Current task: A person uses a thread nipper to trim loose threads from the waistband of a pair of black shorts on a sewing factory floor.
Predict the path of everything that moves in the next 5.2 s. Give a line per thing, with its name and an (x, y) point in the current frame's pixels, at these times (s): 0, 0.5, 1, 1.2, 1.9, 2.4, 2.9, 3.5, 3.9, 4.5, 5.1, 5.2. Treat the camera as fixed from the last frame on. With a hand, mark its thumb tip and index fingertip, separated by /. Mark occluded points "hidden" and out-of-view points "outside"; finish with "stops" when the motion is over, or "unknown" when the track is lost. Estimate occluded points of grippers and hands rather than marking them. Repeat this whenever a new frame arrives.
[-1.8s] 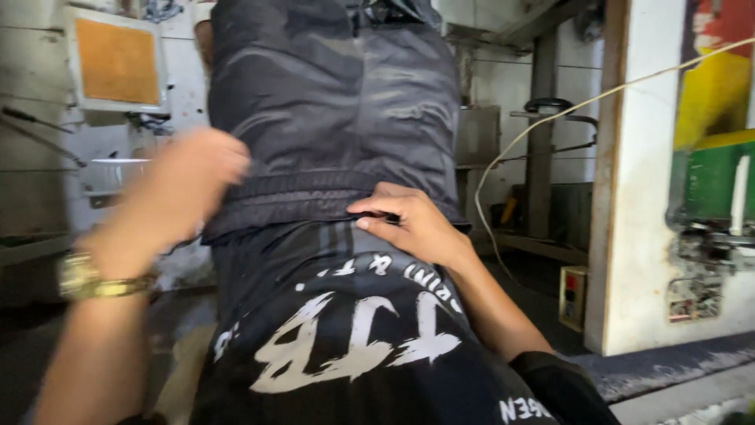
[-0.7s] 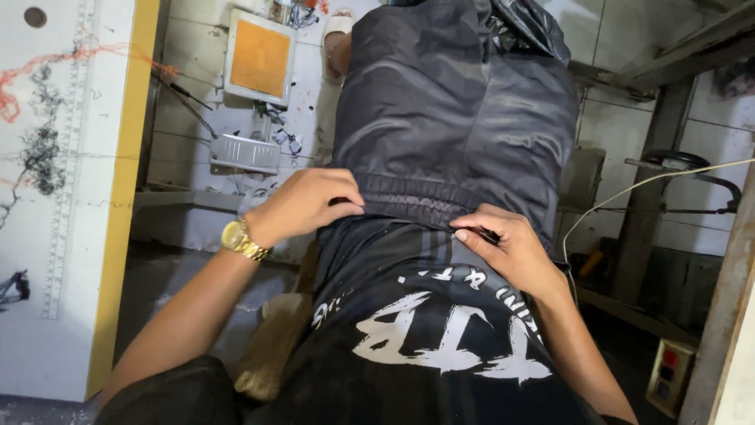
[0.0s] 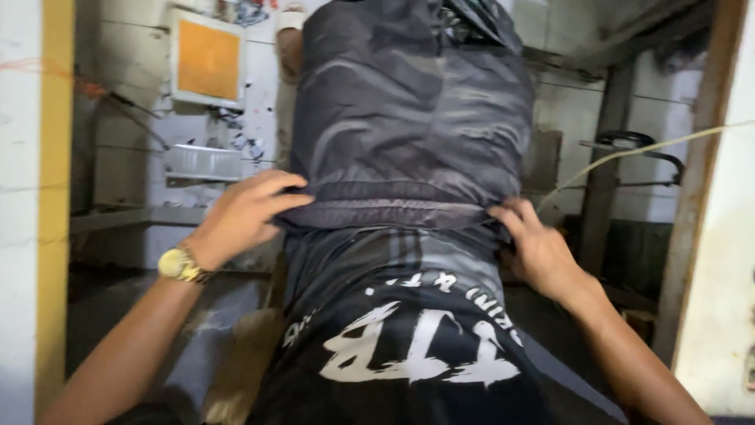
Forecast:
black shorts: (407, 142) (437, 96) (468, 85) (471, 93) (399, 153) (395, 167) (399, 160) (405, 159) (408, 148) (417, 162) (430, 167) (440, 139)
small black thread nipper: hidden hidden hidden hidden (581, 185) (596, 171) (451, 144) (464, 148) (473, 151) (436, 147) (466, 167) (424, 199)
left hand: (275, 221)/(304, 195) (185, 20)/(197, 22) outside/(255, 6) outside/(244, 30) (237, 142)/(238, 150) (260, 170)/(267, 164) (279, 181)/(285, 173) (274, 175)/(274, 157) (284, 147)/(278, 129) (319, 184)/(302, 156) (344, 221)/(327, 174) (355, 224)/(336, 169)
right hand: (507, 255)/(491, 213) (739, 140)/(743, 118) (753, 67)/(745, 66) (741, 72)/(724, 72) (546, 188)/(554, 188) (557, 163)/(557, 165) (429, 157)/(429, 149) (549, 116)/(537, 131) (436, 151)/(438, 147) (381, 136)/(378, 147) (403, 160)/(393, 168) (369, 204)/(361, 192)

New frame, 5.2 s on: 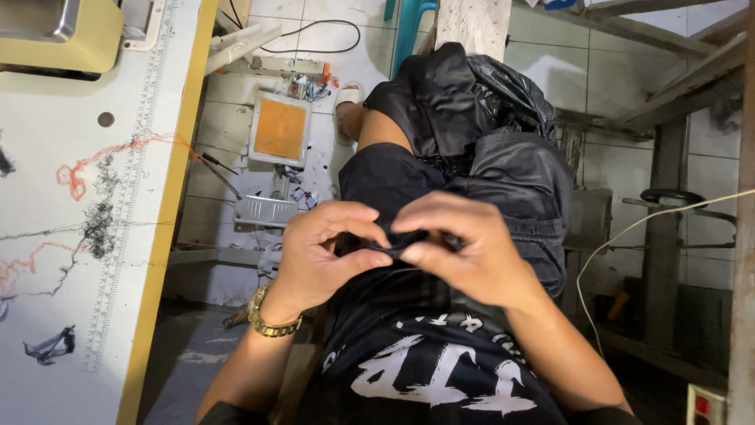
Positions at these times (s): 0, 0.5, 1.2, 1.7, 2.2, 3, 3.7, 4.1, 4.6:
black shorts: (460, 195) (441, 209) (452, 209) (458, 203) (459, 202) (464, 204) (459, 207) (451, 195) (454, 199)
small black thread nipper: (446, 240) (474, 232) (556, 232) (500, 204) (505, 208) (513, 214) (500, 234) (549, 213) (605, 188)
left hand: (392, 260)/(379, 216) (408, 250)/(394, 215) (357, 205)/(361, 188) (461, 215)/(457, 205) (461, 218)/(463, 210) (460, 217)/(465, 214) (455, 210)/(457, 192) (474, 232)/(468, 232) (470, 236)/(461, 235)
right hand: (402, 242)/(397, 233) (432, 226)/(433, 227) (541, 224)/(543, 222) (483, 204)/(480, 198) (514, 189)/(508, 199) (494, 214)/(496, 203) (478, 233)/(479, 230) (560, 190)/(555, 196) (579, 171)/(567, 189)

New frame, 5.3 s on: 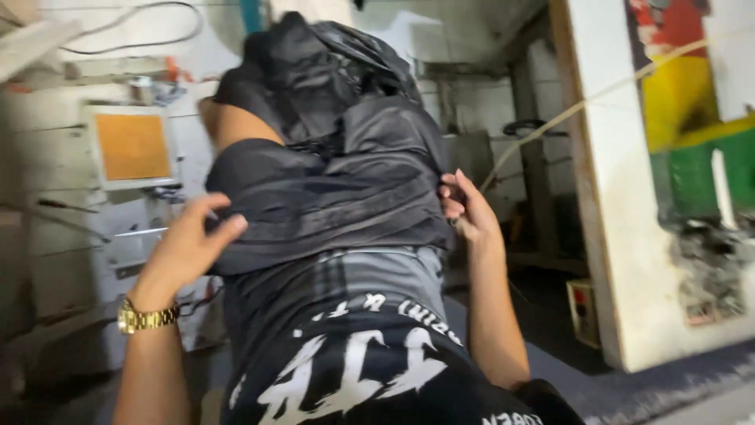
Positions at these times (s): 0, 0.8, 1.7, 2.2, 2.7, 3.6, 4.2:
black shorts: (330, 195) (302, 381) outside outside outside stops
black shorts: (283, 80) (283, 80) (283, 80) (283, 80) (281, 50) outside (250, 96)
right hand: (458, 172)/(445, 179) (662, 133)/(630, 158) outside outside (322, 82)/(344, 79) outside (338, 11)/outside

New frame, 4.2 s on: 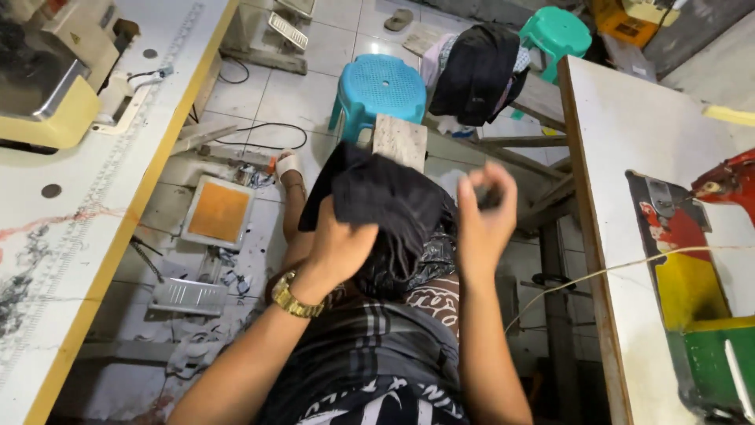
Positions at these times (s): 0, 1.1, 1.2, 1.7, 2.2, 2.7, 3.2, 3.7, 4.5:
black shorts: (377, 213) (381, 261) (371, 265) (375, 261) (426, 280) (382, 251) (383, 255) (383, 256) (367, 269)
small black thread nipper: hidden (501, 274) (479, 289) (475, 289) (544, 283) (453, 290) (406, 298) (409, 301) (455, 276)
left hand: (377, 215)/(378, 188) (299, 283)/(280, 296) (299, 283)/(269, 301) (348, 290)/(354, 273) (369, 255)/(381, 247) (383, 278)/(385, 242) (391, 295)/(385, 233) (390, 300)/(382, 232) (377, 285)/(414, 231)
right hand: (456, 184)/(481, 166) (483, 268)/(486, 274) (468, 285)/(461, 291) (459, 282)/(455, 294) (529, 279)/(514, 276) (445, 299)/(443, 285) (402, 304)/(389, 319) (404, 308)/(391, 325) (450, 279)/(422, 289)

